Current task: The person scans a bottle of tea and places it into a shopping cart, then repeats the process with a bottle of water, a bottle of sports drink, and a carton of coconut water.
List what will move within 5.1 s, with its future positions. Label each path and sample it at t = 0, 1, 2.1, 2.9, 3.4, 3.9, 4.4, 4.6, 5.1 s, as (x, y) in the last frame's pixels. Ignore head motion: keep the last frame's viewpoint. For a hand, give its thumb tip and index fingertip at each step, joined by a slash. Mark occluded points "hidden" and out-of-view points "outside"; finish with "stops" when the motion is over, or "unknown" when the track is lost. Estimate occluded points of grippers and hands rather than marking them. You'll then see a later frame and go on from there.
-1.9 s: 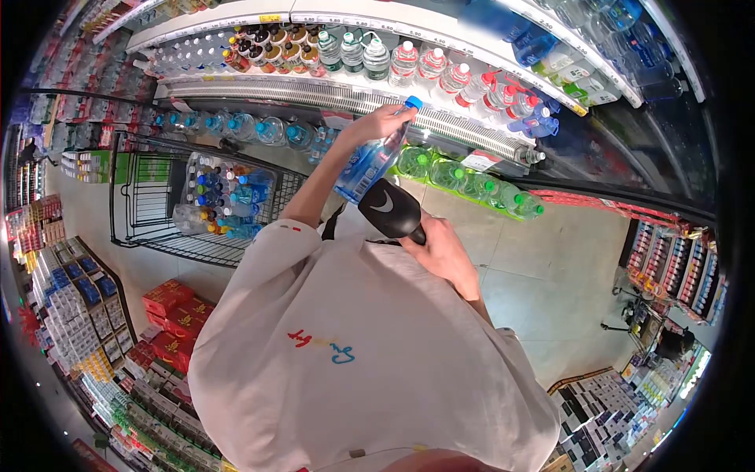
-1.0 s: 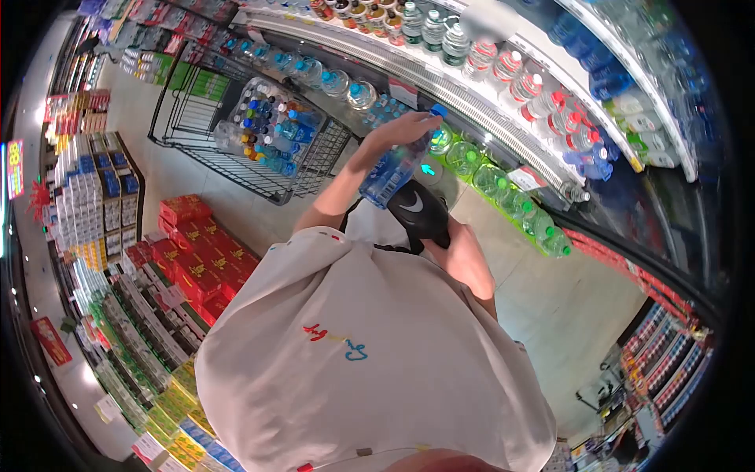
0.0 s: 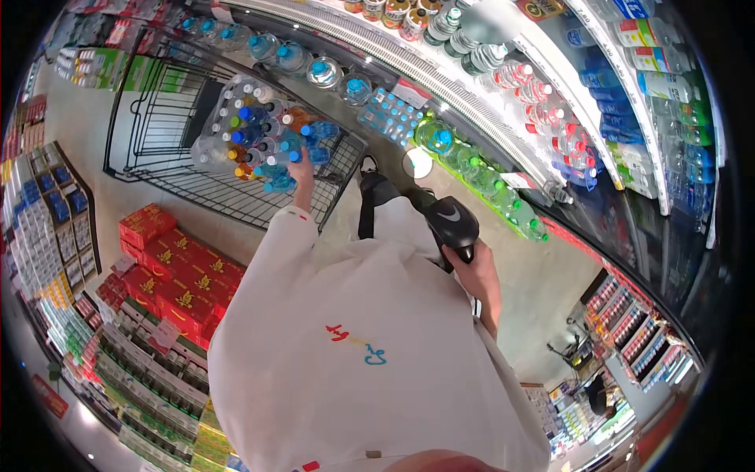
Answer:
blue-capped water bottle with blue label: hidden hidden (622, 142) (588, 163) (555, 179) (524, 186) (524, 187) (526, 193) (511, 225)
black handheld barcode scanner: (453, 225) (492, 225) (585, 265) (586, 252) (576, 244) (538, 240) (543, 251) (539, 256) (529, 289)
left hand: (301, 146)/(299, 157) (323, 145)/(324, 153) (634, 143)/(631, 125) (609, 132)/(598, 132) (588, 150)/(577, 160) (568, 172)/(553, 180) (569, 172)/(555, 180) (570, 177)/(555, 183) (550, 203)/(538, 207)
right hand: (447, 249)/(454, 240) (487, 248)/(494, 238) (581, 278)/(582, 269) (581, 266)/(585, 256) (571, 266)/(575, 250) (536, 265)/(541, 244) (540, 276)/(545, 256) (535, 280)/(539, 261) (527, 308)/(530, 289)

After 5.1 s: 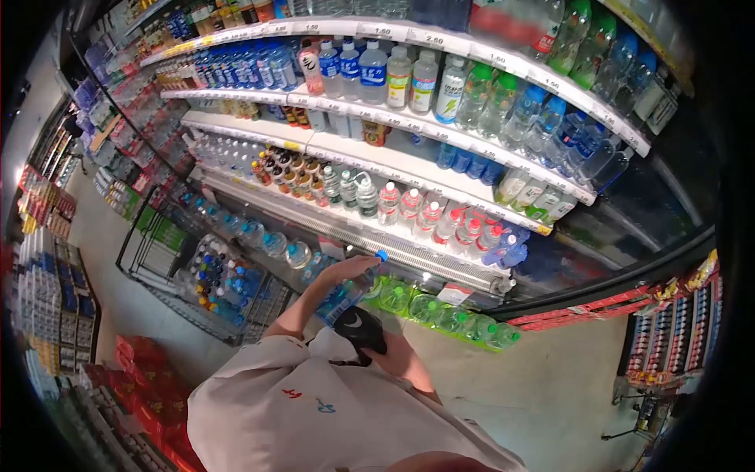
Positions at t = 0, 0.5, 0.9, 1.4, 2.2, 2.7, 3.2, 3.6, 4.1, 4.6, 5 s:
blue-capped water bottle with blue label: (349, 290) (324, 307) (268, 294) (221, 292) (241, 300) hidden hidden hidden hidden hidden hidden
white and green coconut water carton: (512, 186) (512, 186) (512, 186) (512, 186) (512, 186) (512, 186) (512, 186) (514, 183) (508, 188) (495, 183) (466, 212)
black handheld barcode scanner: (360, 329) (334, 339) (269, 313) (248, 295) (269, 294) (342, 320) (439, 346) (479, 339) (488, 322) (503, 320) (510, 317)
left hand: (378, 259)/(380, 271) (346, 267)/(350, 277) (274, 253)/(284, 262) (215, 276)/(215, 280) (240, 293)/(242, 298) (256, 281)/(243, 283) (428, 241)/(413, 219) (531, 192)/(517, 168) (531, 179)/(518, 167) (499, 160)/(488, 151) (458, 183)/(462, 189)
right hand: (365, 350)/(370, 334) (342, 357)/(344, 342) (270, 330)/(277, 321) (244, 308)/(253, 304) (262, 306)/(277, 303) (337, 336)/(350, 326) (429, 362)/(436, 359) (470, 348)/(470, 358) (479, 329)/(478, 342) (497, 330)/(497, 333) (507, 333)/(506, 331)

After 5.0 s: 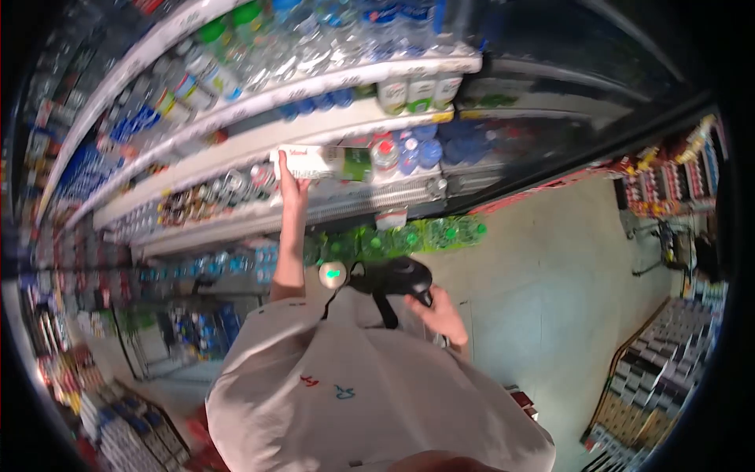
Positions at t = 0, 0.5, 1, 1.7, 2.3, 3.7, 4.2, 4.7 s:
white and green coconut water carton: (323, 163) (297, 297) (266, 329) (207, 344) (196, 304) (191, 252) (174, 265) (158, 280)
black handheld barcode scanner: (407, 278) (384, 292) (315, 347) (254, 384) (242, 351) (255, 300) (237, 306) (210, 323)
left hand: (279, 153)/(294, 150) (247, 274)/(284, 261) (214, 325)/(232, 306) (160, 349)/(164, 328) (153, 308)/(156, 305) (147, 259)/(144, 259) (133, 273)/(131, 272) (123, 292)/(124, 291)
right hand: (408, 302)/(411, 294) (391, 311)/(396, 303) (320, 366)/(325, 354) (260, 405)/(262, 398) (250, 369)/(251, 357) (266, 316)/(264, 301) (249, 323)/(245, 308) (220, 340)/(213, 321)

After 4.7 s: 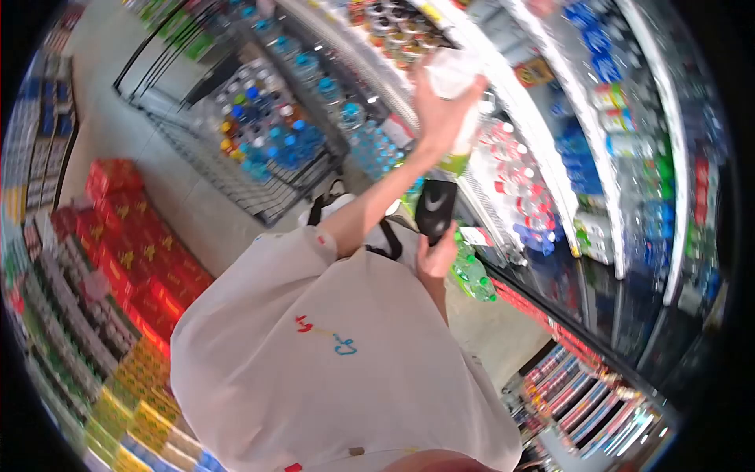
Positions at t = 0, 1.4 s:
white and green coconut water carton: (455, 109) (262, 178)
black handheld barcode scanner: (435, 209) (409, 208)
left hand: (480, 83)/(447, 60) (274, 169)/(249, 171)
right hand: (422, 232)/(446, 215) (396, 222)/(415, 210)

